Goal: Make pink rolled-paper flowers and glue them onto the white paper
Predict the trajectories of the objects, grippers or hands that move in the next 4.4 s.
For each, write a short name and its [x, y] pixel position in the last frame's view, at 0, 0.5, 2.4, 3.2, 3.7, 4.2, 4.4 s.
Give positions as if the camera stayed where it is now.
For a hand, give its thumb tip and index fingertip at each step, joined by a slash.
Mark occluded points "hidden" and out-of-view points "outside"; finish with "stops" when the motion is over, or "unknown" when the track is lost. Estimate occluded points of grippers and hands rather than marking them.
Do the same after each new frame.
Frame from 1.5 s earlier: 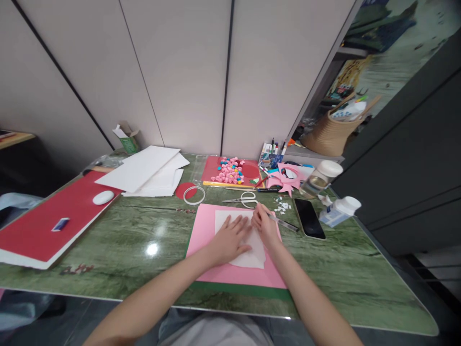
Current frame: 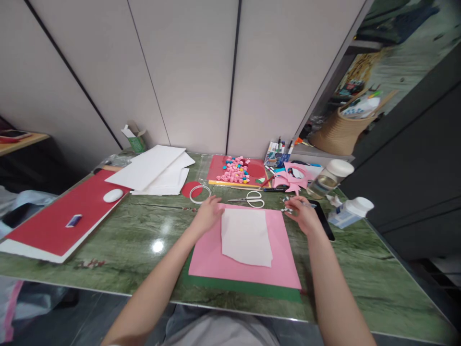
black pen: [290, 209] [290, 211] [275, 207] [269, 211] [270, 208] [278, 198] [278, 199]
left hand: [223, 209]/[223, 199] [211, 199]/[212, 196] [216, 203]/[215, 202] [216, 202]/[218, 200] [215, 199]/[217, 196] [217, 202]/[220, 199] [230, 217]/[232, 210]
right hand: [289, 199]/[293, 200] [286, 202]/[288, 202] [282, 210]/[281, 207] [280, 210]/[277, 205] [282, 208]/[279, 200] [279, 201]/[280, 198] [277, 201]/[277, 199]

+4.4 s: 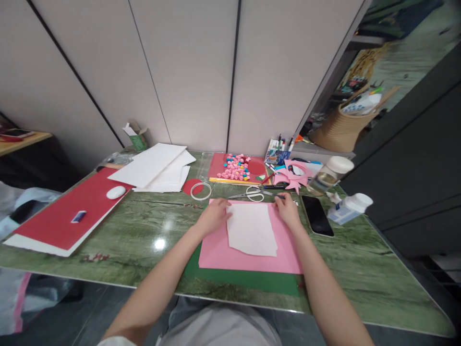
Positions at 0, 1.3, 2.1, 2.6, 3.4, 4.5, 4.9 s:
black pen: [278, 195] [283, 198] [286, 201] stops
thin white tape roll: [201, 191] [201, 191] [216, 189] [240, 206] [237, 204] stops
left hand: [231, 213]/[232, 206] [242, 234]/[246, 219] [217, 199]/[218, 198] [244, 225]/[243, 217] [241, 220]/[238, 219] stops
right hand: [277, 198]/[277, 196] [290, 202]/[290, 200] [271, 200]/[269, 197] [250, 215]/[250, 198] [250, 213]/[252, 209] stops

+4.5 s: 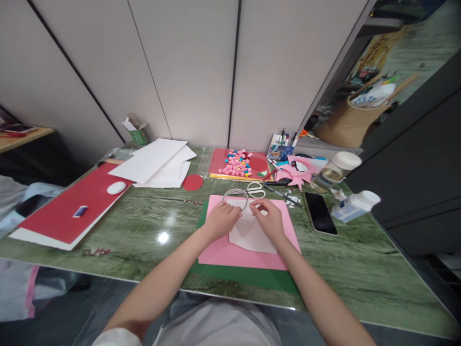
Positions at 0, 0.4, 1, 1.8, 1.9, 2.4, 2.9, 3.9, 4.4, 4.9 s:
thin white tape roll: [235, 200] [234, 200] [236, 201] [210, 192] [207, 189] stops
left hand: [241, 216]/[238, 214] [240, 216]/[238, 214] [241, 217]/[239, 217] [220, 199]/[221, 198] [215, 197]/[216, 193] [237, 177]/[242, 176] [247, 173]/[247, 173] [249, 209]/[254, 201] stops
right hand: [254, 206]/[252, 206] [253, 208]/[250, 207] [253, 210]/[253, 212] [274, 195]/[271, 194] [272, 196]/[271, 193] [274, 197]/[273, 190] [275, 196]/[275, 189] [260, 207]/[256, 204] [261, 206]/[253, 203] [262, 209]/[253, 203]

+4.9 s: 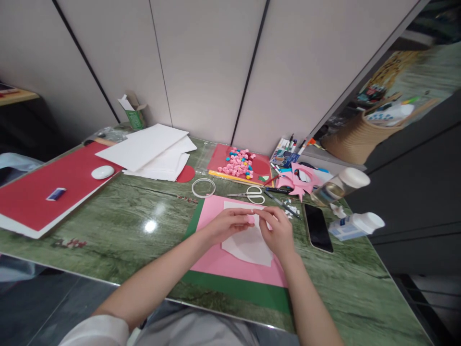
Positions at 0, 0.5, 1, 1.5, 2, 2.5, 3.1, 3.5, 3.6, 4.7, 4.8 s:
right hand: [263, 218]/[254, 211] [264, 220]/[257, 214] [260, 219]/[252, 216] [260, 219]/[251, 216] [260, 219]/[251, 215] [259, 220]/[250, 216] [258, 222]/[250, 218] [257, 223]/[248, 219] [257, 223]/[248, 219] [251, 220]/[252, 209] [252, 220]/[252, 209]

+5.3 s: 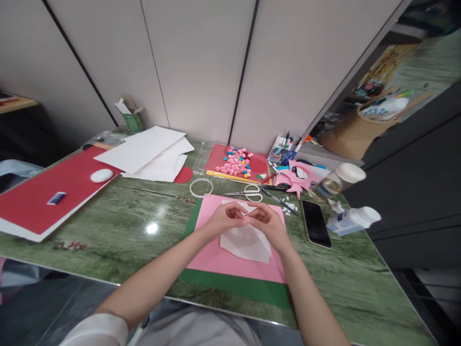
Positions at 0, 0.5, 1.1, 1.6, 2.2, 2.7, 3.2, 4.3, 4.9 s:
left hand: [248, 222]/[245, 215] [249, 225]/[246, 216] [249, 222]/[248, 213] [248, 224]/[247, 215] [248, 225]/[248, 217] [247, 222]/[248, 214] [246, 214]/[245, 212] stops

